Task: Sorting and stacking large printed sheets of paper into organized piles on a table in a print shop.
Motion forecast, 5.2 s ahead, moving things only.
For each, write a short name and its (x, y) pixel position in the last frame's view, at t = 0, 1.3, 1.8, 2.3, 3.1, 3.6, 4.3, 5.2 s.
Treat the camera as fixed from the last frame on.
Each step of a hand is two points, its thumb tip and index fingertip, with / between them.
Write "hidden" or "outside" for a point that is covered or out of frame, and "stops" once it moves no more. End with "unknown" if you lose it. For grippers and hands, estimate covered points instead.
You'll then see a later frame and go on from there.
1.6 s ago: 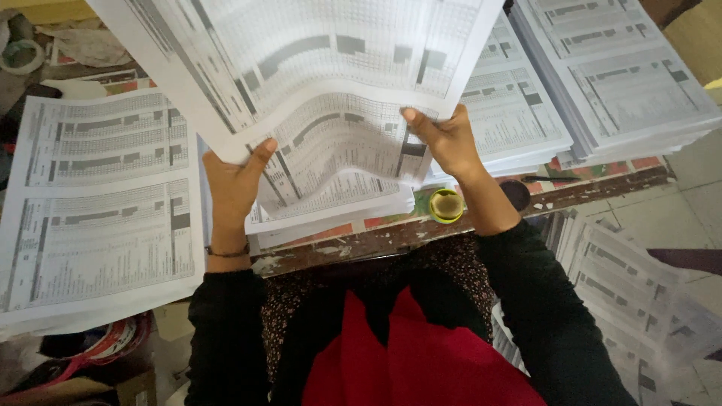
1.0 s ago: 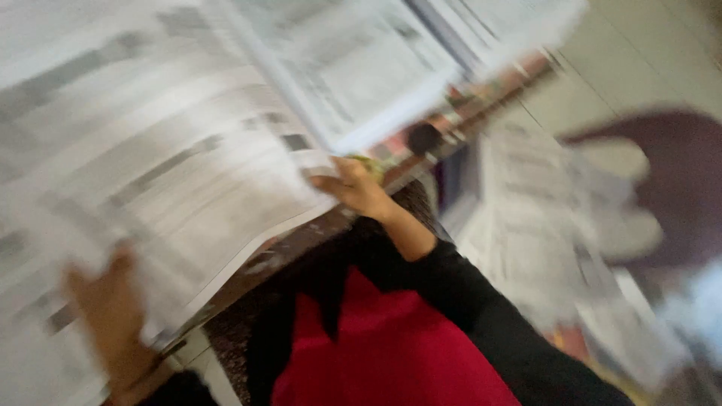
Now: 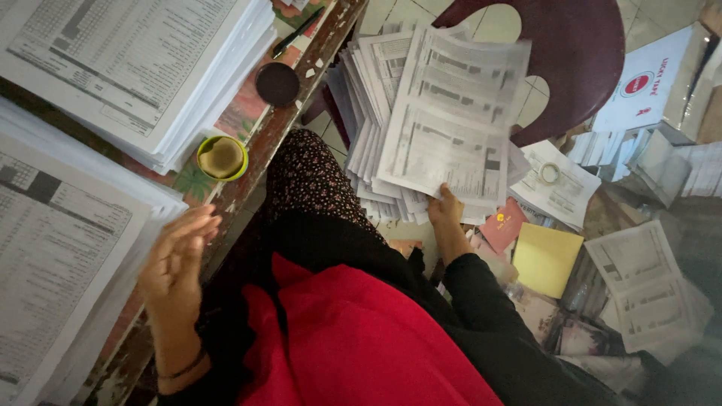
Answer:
set of printed sheets: (453, 118) (437, 108) stops
set of printed sheets: hidden hidden hidden hidden outside (34, 18) outside outside
right hand: (448, 182)/(445, 190) (335, 189)/(332, 187) (266, 177)/(238, 158) (234, 154)/(222, 148) outside (167, 136)/(93, 103) (29, 356)/outside outside

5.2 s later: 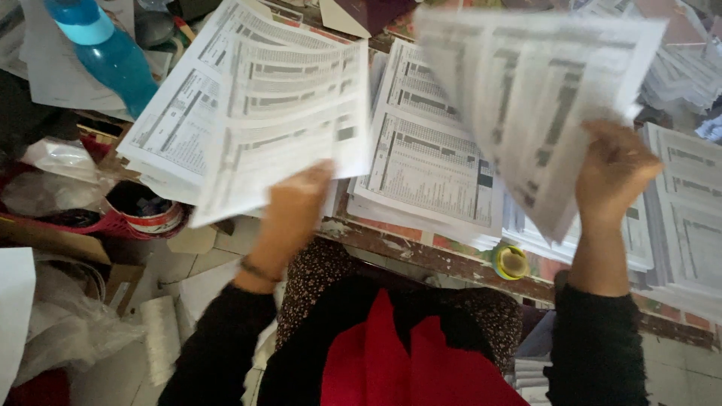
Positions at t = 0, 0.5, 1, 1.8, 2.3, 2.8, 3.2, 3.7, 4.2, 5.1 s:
set of printed sheets: (530, 107) (467, 146) (420, 175) (421, 170) (482, 130) (479, 110) (490, 108) (438, 129) (547, 212) outside
single printed sheet: (288, 124) (369, 199) hidden hidden hidden hidden hidden hidden hidden hidden
left hand: (325, 182)/(336, 167) (464, 323)/(455, 304) (348, 201)/(334, 199) (357, 212)/(347, 189) (439, 106)/(431, 54) (450, 97)/(432, 46) (460, 90)/(456, 61) (360, 130)/(376, 124) unknown
right hand: (600, 145)/(583, 129) (437, 230)/(436, 233) (375, 281)/(388, 252) (470, 253)/(472, 245) (553, 186)/(554, 181) (571, 166)/(575, 158) (588, 147)/(585, 147) (537, 221)/(529, 221) (579, 308)/(589, 288) outside

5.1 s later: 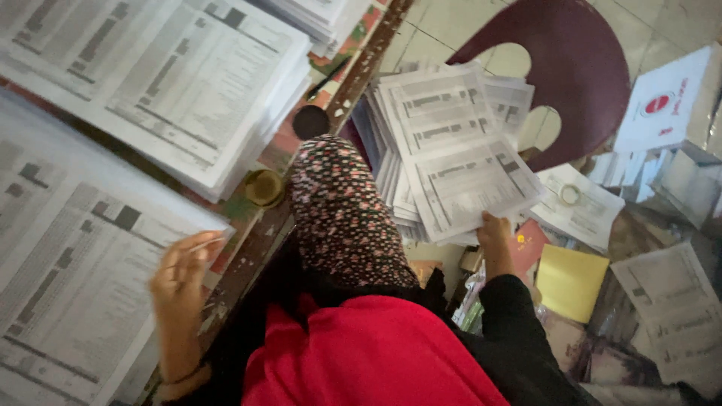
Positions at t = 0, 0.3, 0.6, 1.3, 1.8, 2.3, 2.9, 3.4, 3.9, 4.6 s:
set of printed sheets: (457, 147) (442, 132) stops
set of printed sheets: hidden hidden hidden outside outside outside (83, 92) (3, 334) (25, 309) outside
single printed sheet: outside outside outside outside outside outside outside outside outside (102, 364)
left hand: (205, 250)/(213, 240) (264, 239)/(257, 218) (279, 228)/(263, 194) (279, 225)/(263, 196) (246, 196)/(210, 166) (218, 181)/(220, 178) (168, 334)/(86, 334) outside/(76, 402) outside (201, 396)/(197, 369)
right hand: (478, 233)/(478, 227) (491, 174)/(527, 162) (298, 187)/(277, 174) (321, 37)/outside (333, 34)/(322, 8) (233, 57)/(204, 41) (156, 104)/(110, 61) (146, 350)/(129, 349) (97, 293)/(104, 280) (105, 393)/(133, 379)

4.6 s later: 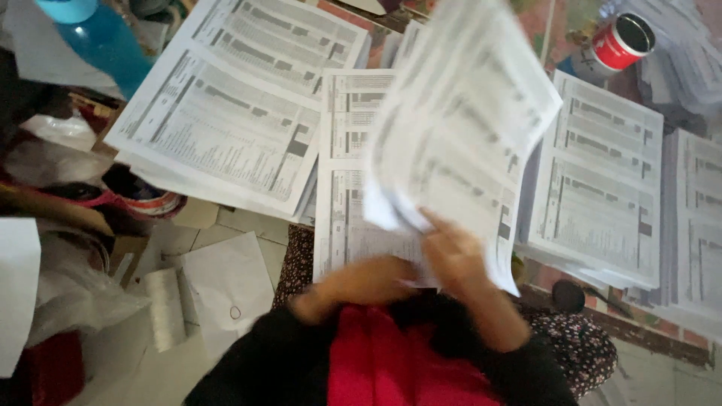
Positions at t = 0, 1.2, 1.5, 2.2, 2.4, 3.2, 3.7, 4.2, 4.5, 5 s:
set of printed sheets: (457, 147) (425, 202) (473, 188) (606, 120) (614, 102) (620, 205) outside outside outside outside
left hand: (416, 294)/(423, 280) (314, 216)/(311, 195) (330, 202)/(326, 175) (466, 113)/(463, 72) (480, 108)/(473, 62) (405, 175)/(412, 151) (617, 382)/(651, 336) (534, 289)/(544, 280) (496, 281)/(509, 277) (483, 290)/(499, 278)
right hand: (433, 233)/(430, 243) (439, 266)/(436, 248) (463, 264)/(465, 248) (583, 200)/(593, 190) (592, 202)/(603, 191) (594, 311)/(597, 283) outside outside outside (524, 303)/(528, 287)

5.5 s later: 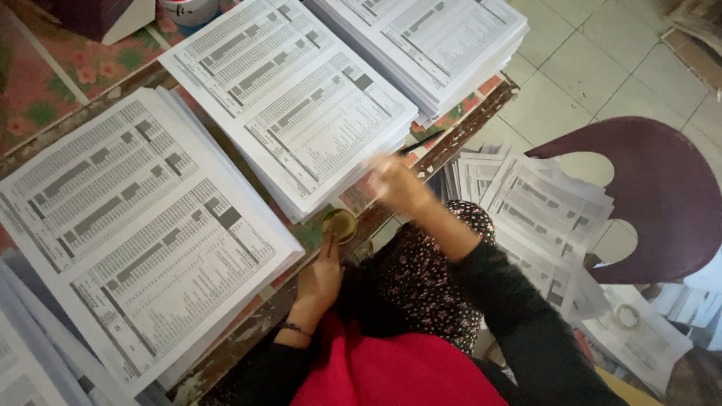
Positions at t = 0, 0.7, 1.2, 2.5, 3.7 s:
set of printed sheets: (434, 23) (370, 61) (79, 320) outside outside
single printed sheet: outside outside outside outside (135, 326)
left hand: (342, 270)/(338, 236) (323, 224)/(316, 219) (311, 231)/(304, 224) outside outside
right hand: (369, 179)/(366, 171) (407, 117)/(401, 103) (325, 222)/(311, 210) (215, 217)/(214, 197) outside

